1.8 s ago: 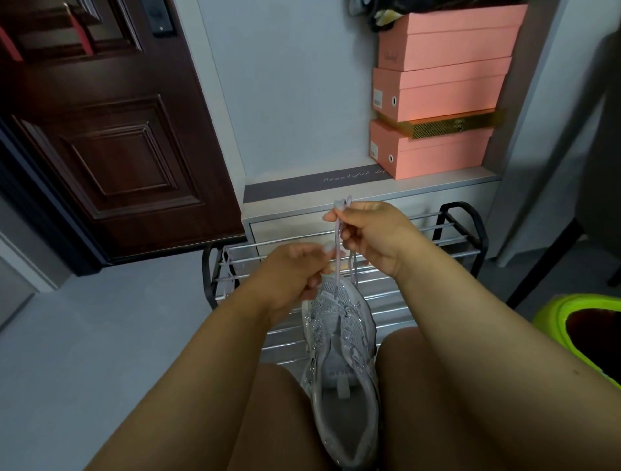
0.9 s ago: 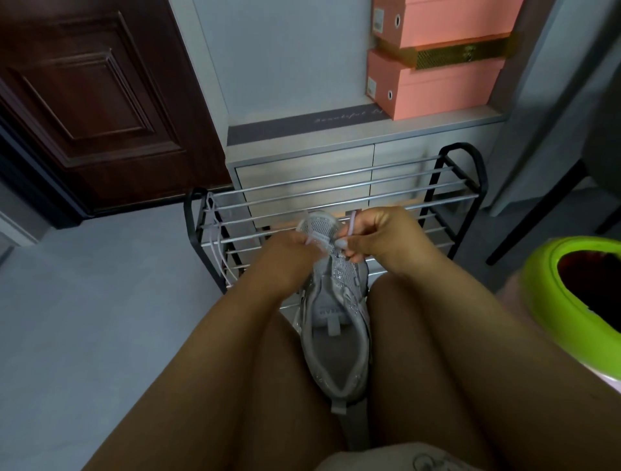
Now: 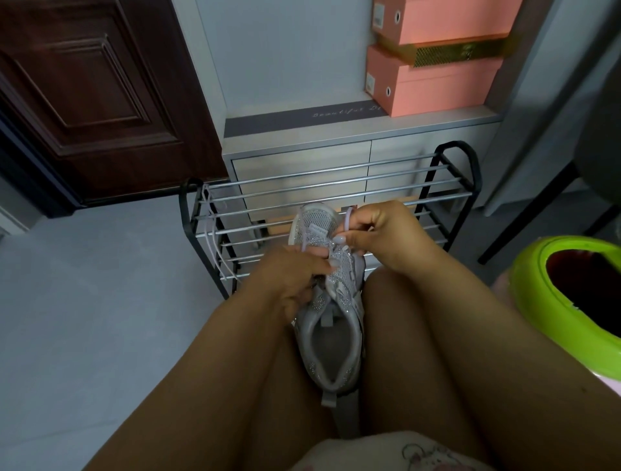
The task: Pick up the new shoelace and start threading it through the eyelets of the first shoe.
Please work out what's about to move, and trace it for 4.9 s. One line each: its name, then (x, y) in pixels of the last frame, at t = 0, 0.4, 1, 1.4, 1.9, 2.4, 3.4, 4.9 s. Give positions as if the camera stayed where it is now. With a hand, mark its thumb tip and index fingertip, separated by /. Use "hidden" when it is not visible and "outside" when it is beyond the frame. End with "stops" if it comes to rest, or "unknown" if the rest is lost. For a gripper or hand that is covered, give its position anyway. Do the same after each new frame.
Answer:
silver-grey sneaker: (328, 296) (328, 296) (330, 295) (331, 296) (332, 295) (334, 295) (343, 296) (333, 293)
pale lilac shoelace: (346, 221) (344, 222) (346, 222) (347, 223) (348, 226) (351, 232) (351, 239) (310, 256)
left hand: (338, 267)/(333, 256) (338, 266)/(335, 254) (340, 265)/(338, 254) (337, 264)/(339, 255) (336, 252)/(343, 256) (327, 250)/(342, 256) (336, 251)/(339, 261) (280, 209)/(305, 223)
right hand: (334, 238)/(339, 237) (335, 239)/(338, 238) (336, 241)/(335, 236) (335, 242)/(339, 237) (326, 227)/(340, 246) (342, 267)/(337, 250) (368, 274)/(345, 249) (353, 266)/(323, 246)

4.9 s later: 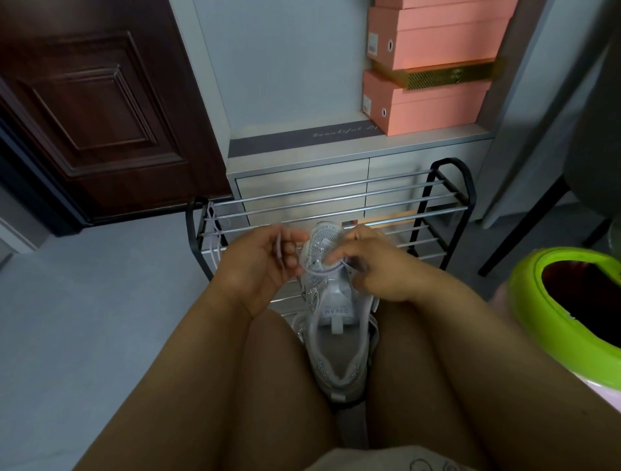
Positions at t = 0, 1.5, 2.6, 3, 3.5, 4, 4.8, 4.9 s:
silver-grey sneaker: (335, 305) (332, 315) (331, 315) (331, 315) (328, 313) stops
pale lilac shoelace: (312, 270) (292, 249) (297, 253) (299, 255) (308, 268) (299, 264) (304, 273) (303, 273)
left hand: (283, 226)/(307, 239) (296, 251)/(299, 254) (304, 258)/(296, 259) (316, 255)/(307, 271) (303, 274)/(297, 276) (295, 277)/(299, 275) stops
right hand: (353, 279)/(324, 261) (305, 305)/(313, 283) (299, 302)/(305, 284) (302, 306)/(305, 284) (309, 295)/(296, 282) (308, 272)/(306, 270) (314, 281)/(317, 277) (316, 285)/(319, 279)

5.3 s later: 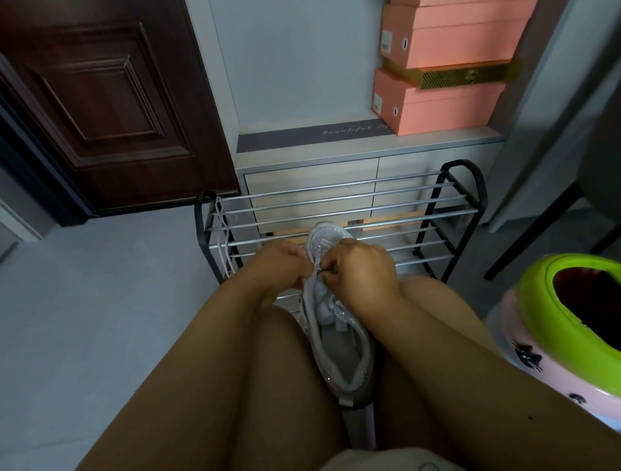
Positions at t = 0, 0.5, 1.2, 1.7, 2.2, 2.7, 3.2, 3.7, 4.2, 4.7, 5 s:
silver-grey sneaker: (334, 315) (339, 310) (340, 310) (338, 310) (342, 311) (341, 313) (337, 306) (335, 300) (336, 307) (335, 310) (333, 313)
pale lilac shoelace: (317, 271) (330, 276) (331, 272) (345, 289) (342, 252) (335, 271) (317, 260) (333, 309) (332, 316) (337, 316) (332, 315)
left hand: (304, 274)/(314, 269) (310, 276)/(318, 270) (317, 272)/(322, 265) (314, 268)/(315, 261) (339, 279)/(344, 272) (342, 285)/(348, 269) (307, 258)/(314, 288) (314, 192)/(321, 200) (319, 177)/(331, 187) (306, 203)/(315, 214) (313, 209)/(320, 219)
right hand: (324, 278)/(324, 272) (342, 272)/(334, 276) (329, 273)/(333, 285) (352, 300)/(348, 313) (358, 239)/(353, 259) (334, 268)/(332, 275) (328, 271)/(328, 278) (351, 321)/(338, 315) (310, 284)/(335, 287) (320, 272)/(328, 277) (314, 260)/(319, 268)

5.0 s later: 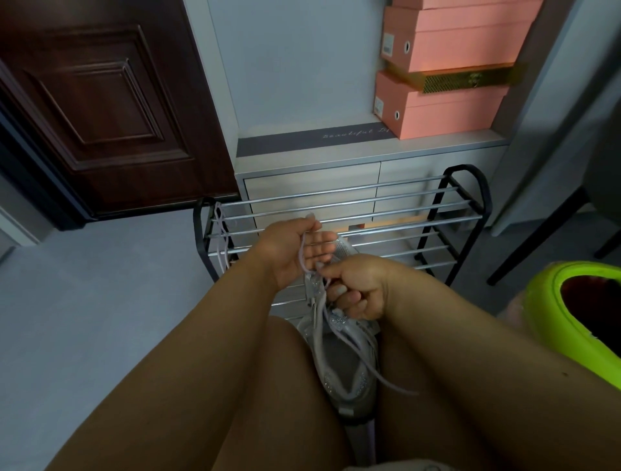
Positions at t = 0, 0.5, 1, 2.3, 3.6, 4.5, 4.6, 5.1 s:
silver-grey sneaker: (337, 327) (347, 334) (347, 334) (352, 328) (351, 327) (346, 321) stops
pale lilac shoelace: (335, 328) (356, 339) (343, 304) (355, 327) (378, 321) (355, 341) (359, 353) (353, 339)
left hand: (315, 218)/(322, 229) (319, 224)/(326, 233) (321, 234)/(321, 242) (351, 271)/(358, 284) (351, 272)/(335, 298) (343, 291)/(338, 304) (310, 261)/(307, 275) (310, 241)/(315, 242)
right hand: (316, 271)/(321, 280) (320, 323)/(336, 342) (352, 250)/(362, 262) (337, 306)/(333, 247) (370, 302)/(342, 239) (363, 283)/(351, 253) (362, 253)/(367, 254) (351, 233)/(355, 237)

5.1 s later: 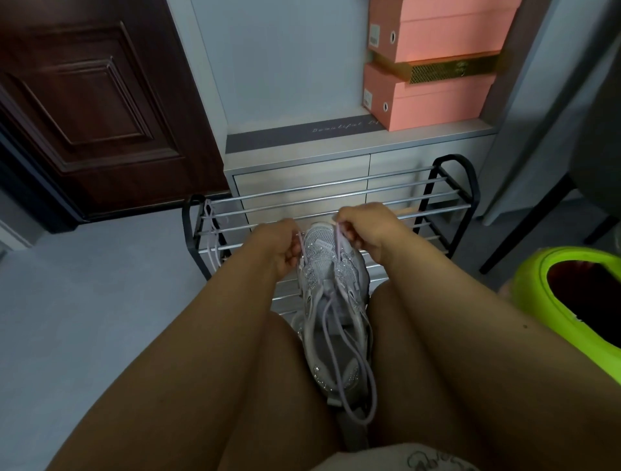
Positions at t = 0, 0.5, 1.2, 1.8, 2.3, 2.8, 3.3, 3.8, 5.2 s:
silver-grey sneaker: (333, 308) (333, 308) (333, 321) (332, 318) (328, 317) (332, 318) stops
pale lilac shoelace: (342, 330) (343, 337) (343, 348) (342, 336) (340, 332) (336, 372) (330, 388) (321, 332) (339, 335)
left hand: (298, 235)/(302, 236) (309, 240)/(312, 250) (308, 264)/(304, 279) (317, 277)/(326, 290) (298, 291)/(311, 287) (305, 294)/(317, 294) (314, 292)/(317, 311) (336, 307)/(333, 327) (306, 289)/(304, 293)
right hand: (338, 225)/(342, 229) (353, 235)/(349, 238) (319, 312)/(325, 296) (342, 315)/(330, 301) (336, 313)/(319, 309) (320, 350)/(304, 338) (320, 364)/(303, 349) (349, 308)/(340, 283) (324, 320)/(330, 334)

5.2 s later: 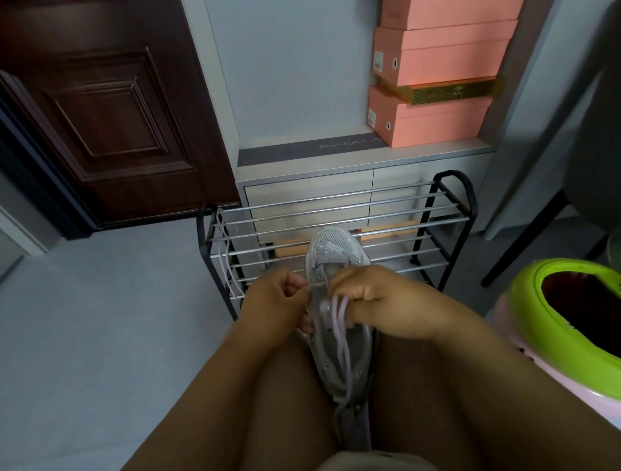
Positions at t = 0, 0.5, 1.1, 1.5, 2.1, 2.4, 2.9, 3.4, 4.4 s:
pale lilac shoelace: (341, 325) (357, 305) (337, 295) (336, 290) (324, 263) (336, 253) (340, 247) (326, 251) (311, 253)
left hand: (311, 288)/(310, 292) (348, 281)/(356, 270) (316, 237)/(327, 234) (316, 247)/(324, 239) (279, 169)/(299, 163) (284, 166)/(291, 155) (324, 236)/(334, 233) (310, 231)/(319, 246) (239, 231)/(250, 232)
right hand: (327, 311)/(333, 325) (334, 270)/(324, 283) (338, 300)/(329, 265) (338, 272)/(334, 265) (347, 175)/(323, 174) (347, 149)/(332, 136) (333, 162)/(318, 154) (323, 154)/(312, 152) (365, 213)/(372, 219)

